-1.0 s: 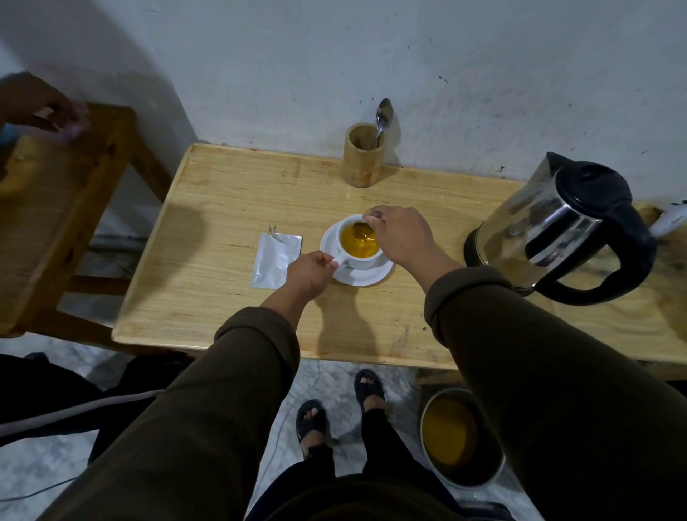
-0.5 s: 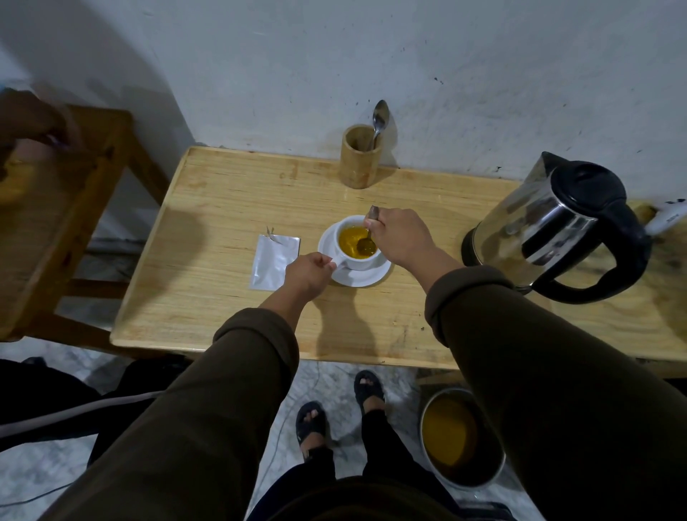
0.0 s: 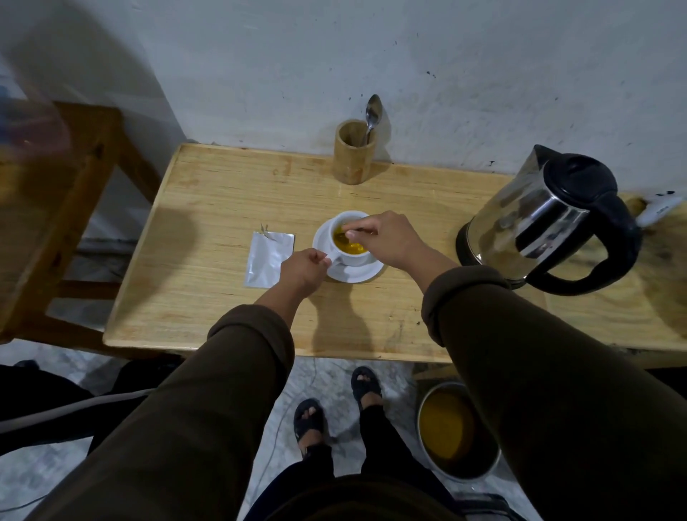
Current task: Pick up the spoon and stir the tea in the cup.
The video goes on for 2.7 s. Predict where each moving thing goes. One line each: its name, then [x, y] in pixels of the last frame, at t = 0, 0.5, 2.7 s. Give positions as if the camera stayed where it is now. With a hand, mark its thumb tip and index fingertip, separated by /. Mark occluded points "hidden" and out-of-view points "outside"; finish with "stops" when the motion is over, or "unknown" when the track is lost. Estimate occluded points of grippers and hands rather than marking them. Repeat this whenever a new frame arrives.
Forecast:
metal spoon: [348, 232] [366, 253] [411, 276]
right hand: [349, 233]/[345, 230] [374, 263]/[365, 261] [408, 283]/[413, 293]

